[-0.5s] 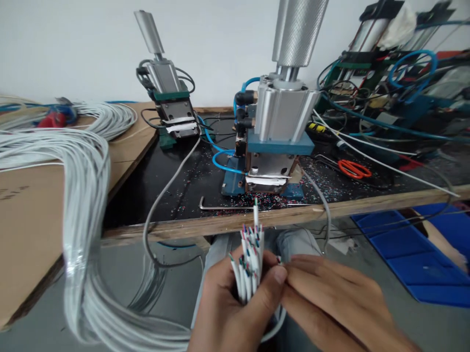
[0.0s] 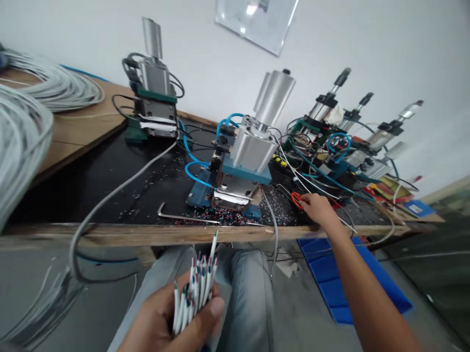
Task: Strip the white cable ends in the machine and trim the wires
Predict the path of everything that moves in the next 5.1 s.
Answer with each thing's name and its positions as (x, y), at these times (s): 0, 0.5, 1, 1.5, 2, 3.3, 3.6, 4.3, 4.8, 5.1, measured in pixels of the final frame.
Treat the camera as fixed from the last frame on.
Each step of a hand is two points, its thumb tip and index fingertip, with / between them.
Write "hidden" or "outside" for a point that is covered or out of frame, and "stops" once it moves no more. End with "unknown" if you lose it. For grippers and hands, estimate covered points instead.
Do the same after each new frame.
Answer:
orange-handled scissors: (296, 199) (311, 214) (275, 313) outside outside hidden hidden hidden outside (262, 337)
right hand: (294, 196)/(297, 194) (305, 211)/(307, 217) (272, 297)/(280, 307) outside outside unknown

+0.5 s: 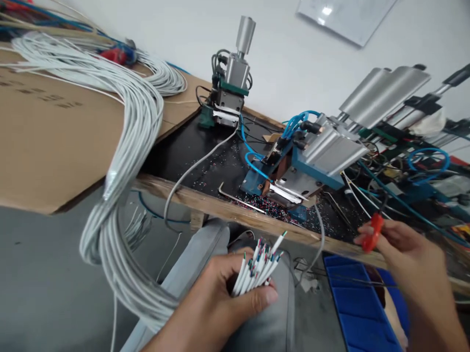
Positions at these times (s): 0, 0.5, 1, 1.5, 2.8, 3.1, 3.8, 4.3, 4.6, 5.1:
bundle of white cables: (114, 186) (118, 196) (147, 210) (149, 219) hidden hidden hidden (132, 199) (144, 192) (173, 239)
orange-handled scissors: (375, 227) (327, 304) outside outside hidden hidden hidden outside (308, 318) (271, 302)
left hand: (282, 286)/(267, 301) (271, 308)/(261, 321) (279, 297)/(262, 311) (282, 309)/(266, 324) unknown
right hand: (363, 222)/(362, 230) (313, 291)/(320, 304) outside outside unknown

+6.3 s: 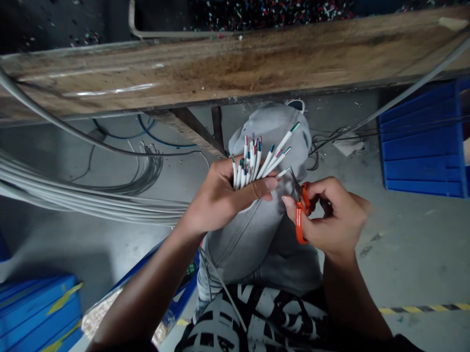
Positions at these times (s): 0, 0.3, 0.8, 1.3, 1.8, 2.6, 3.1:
bundle of white cables: (73, 198) (78, 201) (87, 201) (91, 201) (89, 202) (87, 205) (92, 204)
orange-handled scissors: (302, 204) (304, 205) (306, 205) (308, 204) (312, 204) stops
left hand: (284, 193)/(279, 183) (284, 188)/(278, 185) (286, 189)/(280, 186) (289, 194)/(279, 190) (290, 196)/(284, 189) (295, 196)/(279, 199) (292, 195)/(277, 202)
right hand: (283, 195)/(306, 206) (285, 196)/(309, 207) (285, 196)/(310, 206) (290, 194)/(314, 206) (293, 195)/(319, 207) (299, 194)/(320, 206) (295, 195)/(319, 204)

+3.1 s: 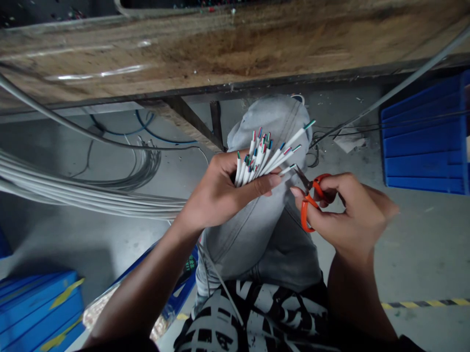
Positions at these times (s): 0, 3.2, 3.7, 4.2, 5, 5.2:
bundle of white cables: (73, 194) hidden hidden outside outside outside
orange-handled scissors: (311, 196) hidden hidden (319, 199) (326, 195) (325, 195)

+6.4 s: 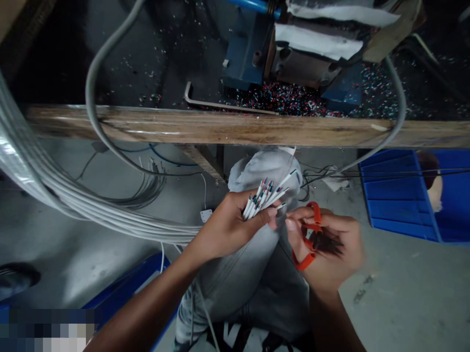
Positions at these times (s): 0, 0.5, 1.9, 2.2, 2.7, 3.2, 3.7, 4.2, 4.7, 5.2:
bundle of white cables: (66, 196) (72, 198) (82, 203) (86, 203) (89, 204) (92, 205) stops
right hand: (287, 220)/(310, 223) (289, 219)/(311, 221) (288, 221)/(302, 224) (287, 220)/(297, 225) (287, 219)/(293, 215) (285, 219)/(288, 214) (285, 221)/(285, 216) (285, 221)/(291, 215) (285, 222)/(293, 215) (286, 222)/(293, 210)

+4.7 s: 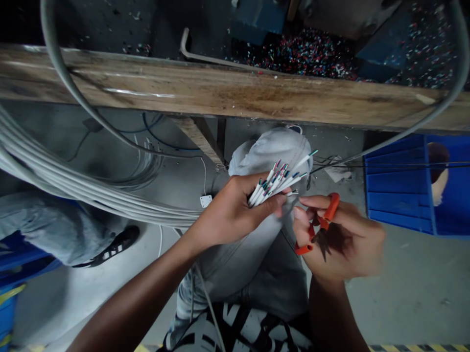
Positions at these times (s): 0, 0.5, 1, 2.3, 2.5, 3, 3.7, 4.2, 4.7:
bundle of white cables: (66, 181) (66, 181) (66, 182) (76, 183) (76, 183) (76, 184) (78, 186) (65, 184) (81, 191)
orange-handled scissors: (319, 228) (318, 228) (317, 228) (307, 210) (308, 211) (307, 212) (303, 214) (305, 220) (429, 245)
left hand: (290, 199)/(279, 213) (290, 199)/(279, 213) (290, 198)/(279, 213) (290, 197)/(281, 214) (288, 199)/(281, 213) (292, 205)/(285, 210) (287, 205)/(282, 210) (291, 211)/(286, 214) (273, 202)/(273, 204)
right hand: (292, 208)/(304, 201) (293, 209)/(304, 195) (292, 209)/(304, 198) (293, 204)/(310, 208) (296, 203)/(310, 210) (297, 203)/(308, 211) (291, 203)/(306, 216) (291, 206)/(305, 220) (408, 216)/(396, 233)

